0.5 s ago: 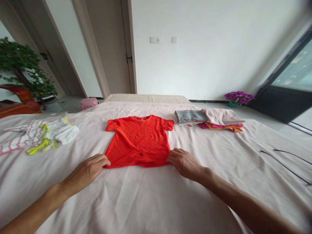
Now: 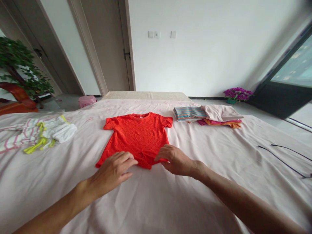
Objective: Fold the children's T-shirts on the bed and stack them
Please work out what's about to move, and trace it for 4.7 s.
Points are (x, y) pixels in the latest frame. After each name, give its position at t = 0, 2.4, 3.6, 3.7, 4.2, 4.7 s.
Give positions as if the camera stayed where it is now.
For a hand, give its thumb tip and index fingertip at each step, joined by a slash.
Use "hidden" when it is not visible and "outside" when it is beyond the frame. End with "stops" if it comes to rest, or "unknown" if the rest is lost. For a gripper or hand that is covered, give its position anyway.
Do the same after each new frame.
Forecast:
right hand: (166, 162)/(155, 164) (167, 120)/(170, 118) (155, 112)/(155, 110) (153, 114)/(154, 111) (158, 121)/(160, 115) (152, 142)/(151, 131)

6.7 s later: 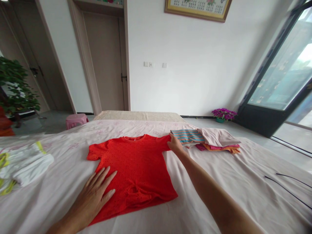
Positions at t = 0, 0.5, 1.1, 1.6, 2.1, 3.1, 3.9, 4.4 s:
left hand: (111, 190)/(116, 173) (111, 190)/(116, 172) (91, 154)/(93, 153) (97, 140)/(96, 141) unknown
right hand: (170, 143)/(169, 134) (166, 141)/(166, 140) (150, 147)/(152, 142) (150, 150)/(151, 143) stops

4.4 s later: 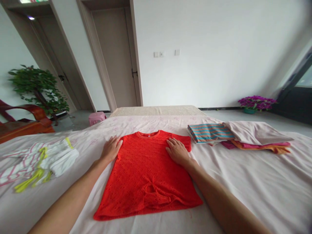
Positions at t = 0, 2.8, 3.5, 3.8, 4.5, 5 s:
red children's T-shirt: (148, 169) (147, 172) (167, 164) (168, 163) (169, 165) (163, 172)
left hand: (122, 144)/(122, 139) (129, 167)/(125, 153) (169, 188)/(175, 182) (177, 192)/(183, 182) (176, 198)/(184, 186) (136, 195)/(143, 178)
right hand: (166, 147)/(167, 140) (134, 134)/(136, 138) (179, 133)/(177, 132) (186, 134)/(185, 127) (183, 139)/(183, 140) (159, 125)/(159, 127)

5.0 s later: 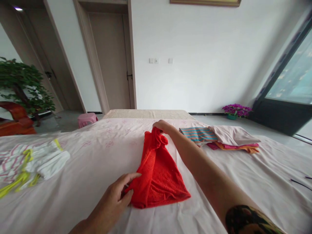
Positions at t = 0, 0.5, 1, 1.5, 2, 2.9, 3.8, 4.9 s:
red children's T-shirt: (157, 170) (138, 173) (141, 168) (143, 169) (141, 151) (155, 186) (148, 174) (148, 173)
left hand: (132, 191)/(139, 176) (107, 174)/(110, 171) (112, 152)/(112, 149) (117, 143)/(115, 142) (94, 114)/(93, 115) (97, 126)/(92, 126) (138, 147)/(135, 140) (131, 187)/(136, 174)
right hand: (154, 127)/(154, 130) (135, 147)/(133, 140) (166, 136)/(163, 134) (161, 136)/(163, 134) (176, 115)/(174, 115) (192, 121)/(192, 124) (160, 147)/(161, 139) (173, 181)/(168, 167)

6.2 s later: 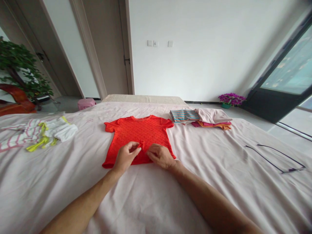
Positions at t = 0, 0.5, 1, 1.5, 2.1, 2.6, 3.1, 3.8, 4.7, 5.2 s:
left hand: (140, 149)/(140, 146) (137, 160)/(141, 157) (139, 161)/(139, 164) (136, 155)/(134, 159) (127, 134)/(128, 131) (127, 137)/(128, 132) stops
right hand: (149, 156)/(147, 157) (156, 157)/(148, 158) (160, 155)/(157, 160) (154, 151)/(149, 151) unknown

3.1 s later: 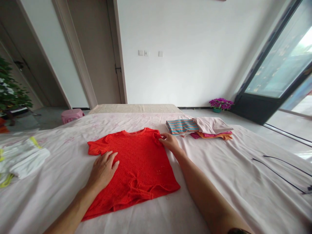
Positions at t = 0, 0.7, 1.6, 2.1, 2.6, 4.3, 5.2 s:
left hand: (117, 160)/(117, 153) (117, 160)/(117, 153) (117, 160)/(117, 153) (117, 160)/(117, 153) (117, 160)/(117, 153) (92, 144)/(88, 140) (115, 139)/(117, 137)
right hand: (160, 140)/(159, 137) (162, 140)/(163, 140) (168, 135)/(169, 133) (170, 142)/(164, 136) unknown

